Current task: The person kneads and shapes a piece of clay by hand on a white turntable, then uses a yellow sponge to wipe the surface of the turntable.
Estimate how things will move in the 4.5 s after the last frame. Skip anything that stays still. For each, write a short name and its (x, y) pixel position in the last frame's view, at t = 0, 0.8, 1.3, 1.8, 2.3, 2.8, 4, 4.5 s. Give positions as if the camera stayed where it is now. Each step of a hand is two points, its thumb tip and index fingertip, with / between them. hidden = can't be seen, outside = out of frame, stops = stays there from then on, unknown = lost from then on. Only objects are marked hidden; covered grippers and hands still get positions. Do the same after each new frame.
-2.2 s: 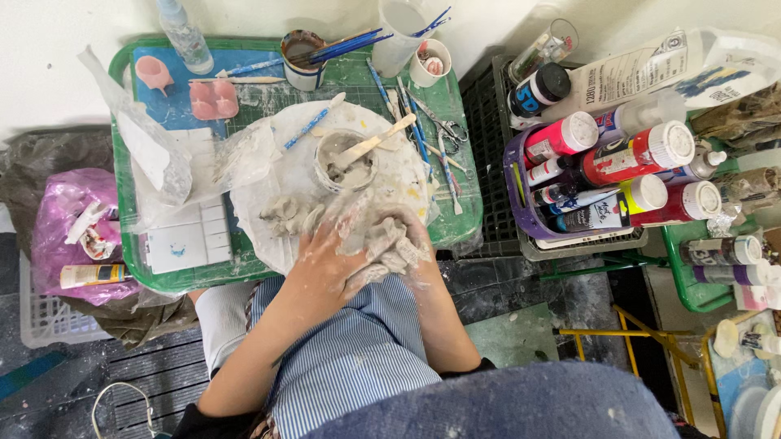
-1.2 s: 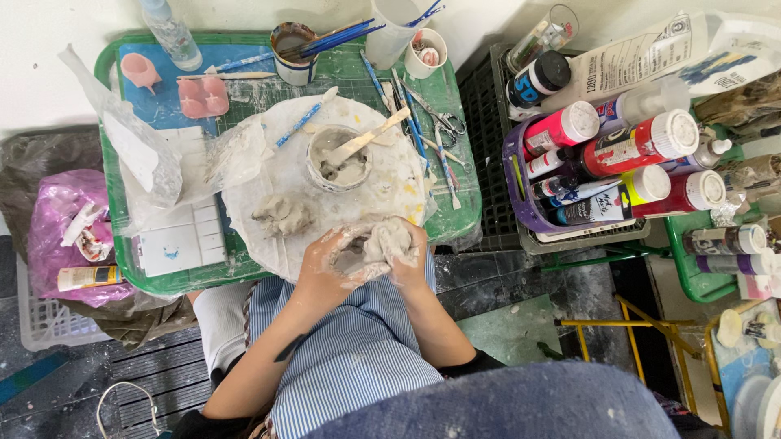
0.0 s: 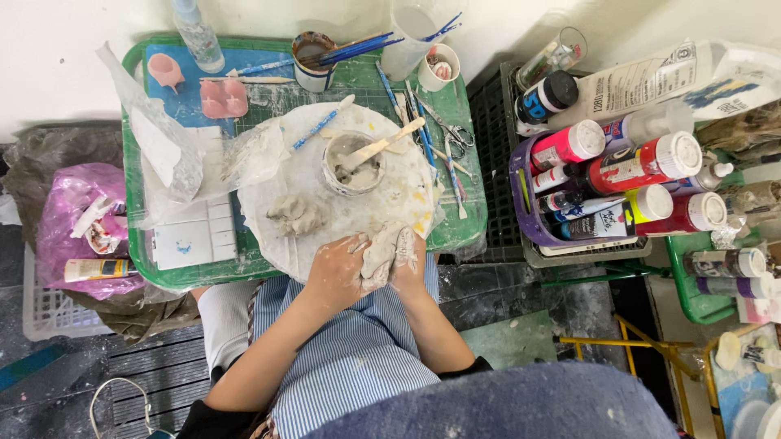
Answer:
large grey clay lump: (382, 252) (384, 234) (378, 236) (385, 240) (371, 243) stops
left hand: (386, 279)/(369, 242) (367, 260)/(355, 225) (356, 266)/(350, 224) (379, 270)/(363, 237) (360, 250)/(361, 221) (359, 263)/(369, 220) (362, 256)/(366, 235) (364, 255)/(362, 214)
right hand: (405, 234)/(383, 230) (386, 252)/(384, 226) (399, 250)/(390, 220) (397, 236)/(397, 219) (392, 240)/(386, 226) (386, 248)/(373, 237) (398, 243)/(392, 217) (387, 232)/(378, 222)

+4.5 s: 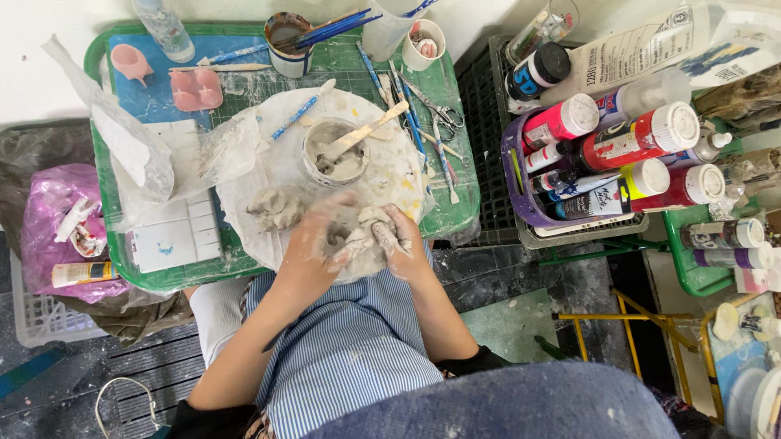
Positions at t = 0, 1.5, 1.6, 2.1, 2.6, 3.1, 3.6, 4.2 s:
large grey clay lump: (362, 238) (363, 234) (359, 236) (371, 221) (369, 229) (389, 222) (368, 222) (328, 246)
left hand: (351, 252)/(348, 210) (354, 234)/(351, 206) (349, 235)/(347, 210) (342, 239)/(340, 186) (331, 227)/(324, 217) (338, 236)/(338, 209) (338, 225)/(333, 210) (278, 226)/(327, 214)
right hand: (375, 227)/(366, 217) (386, 242)/(368, 215) (376, 248)/(364, 216) (417, 213)/(389, 191) (398, 230)/(383, 202) (393, 214)/(400, 194) (422, 209)/(387, 192) (417, 170)/(431, 141)

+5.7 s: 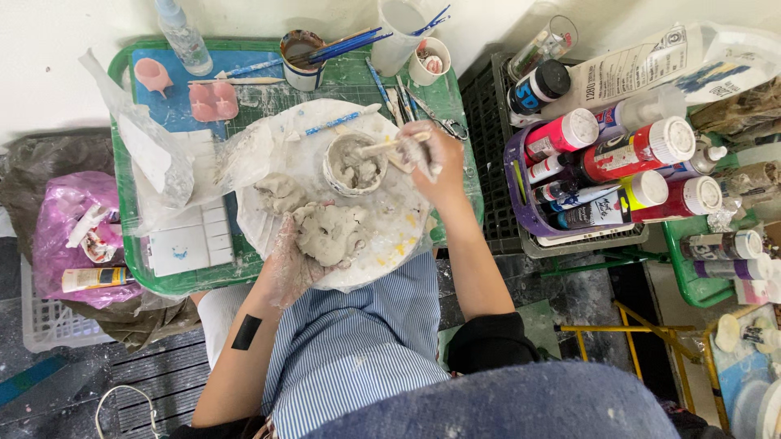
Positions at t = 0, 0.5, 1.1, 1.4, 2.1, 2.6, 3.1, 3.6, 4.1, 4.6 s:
wooden spatula: (390, 145) (385, 162) (381, 158) (380, 168) (407, 137) (390, 145) (395, 144) (400, 143) (373, 228) (388, 226)
right hand: (413, 145)/(406, 134) (404, 162)/(398, 150) (397, 161)/(398, 151) (400, 175)/(398, 156) (432, 125)/(427, 126) (406, 134)/(404, 132) (419, 127)/(411, 133) (439, 125)/(429, 132) (416, 229)/(409, 225) (429, 225)/(425, 222)

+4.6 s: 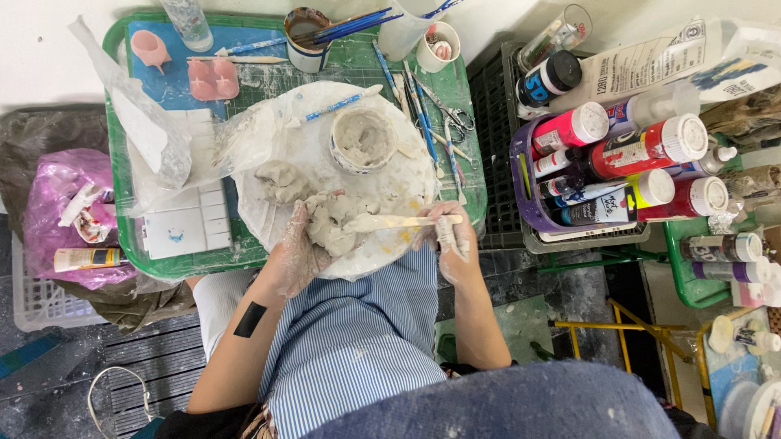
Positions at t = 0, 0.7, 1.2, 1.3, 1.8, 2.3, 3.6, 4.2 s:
wooden spatula: (403, 222) (377, 197) (436, 177) (436, 184) (413, 134) (411, 141) (413, 154) (408, 156)
left hand: (298, 202)/(343, 197) (310, 216)/(347, 212) (306, 212)/(345, 210) (302, 208)/(344, 205) stops
right hand: (439, 221)/(434, 218) (393, 163)/(391, 167) (464, 146)/(456, 157) (462, 160)/(453, 169) (435, 132)/(433, 130) (450, 127)/(438, 134) (450, 137)/(438, 146) (438, 140)/(428, 148)

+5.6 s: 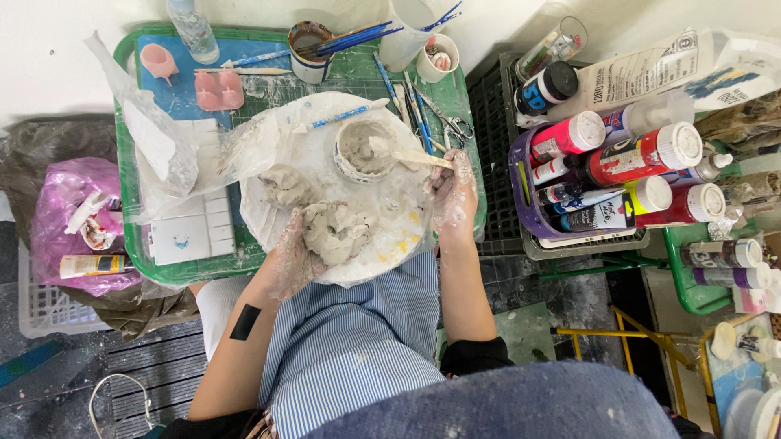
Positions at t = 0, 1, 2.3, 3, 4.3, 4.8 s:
wooden spatula: (417, 157) (351, 262) (374, 213) (386, 216) (394, 226) (434, 196)
right hand: (462, 154)/(447, 157) (356, 311)/(357, 289) (394, 177)/(388, 190) (438, 203)/(423, 209) (431, 211)/(426, 211) (478, 186)/(471, 184)

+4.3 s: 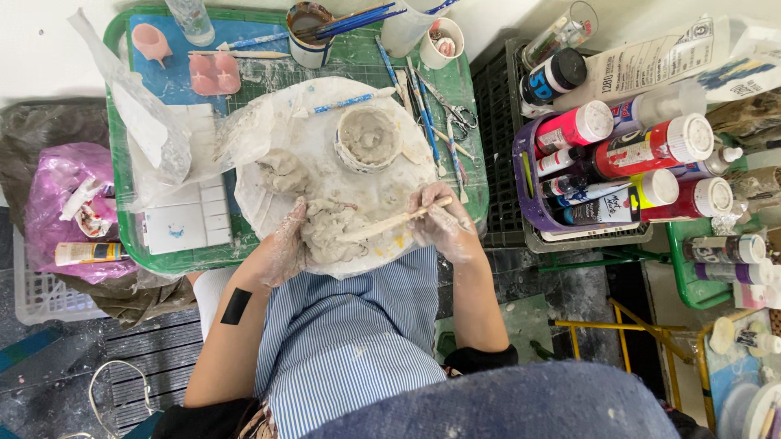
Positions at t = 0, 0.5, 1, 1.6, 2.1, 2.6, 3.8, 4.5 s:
wooden spatula: (394, 221) (436, 191) (440, 140) (423, 143) (417, 140) (413, 139) (426, 142) (410, 144)
right hand: (432, 205)/(427, 205) (481, 180)/(474, 178) (458, 142)/(453, 137) (446, 137)/(443, 127) (434, 138)/(428, 130) (433, 113)/(424, 112) (450, 142)/(448, 138) (422, 133)/(418, 133)

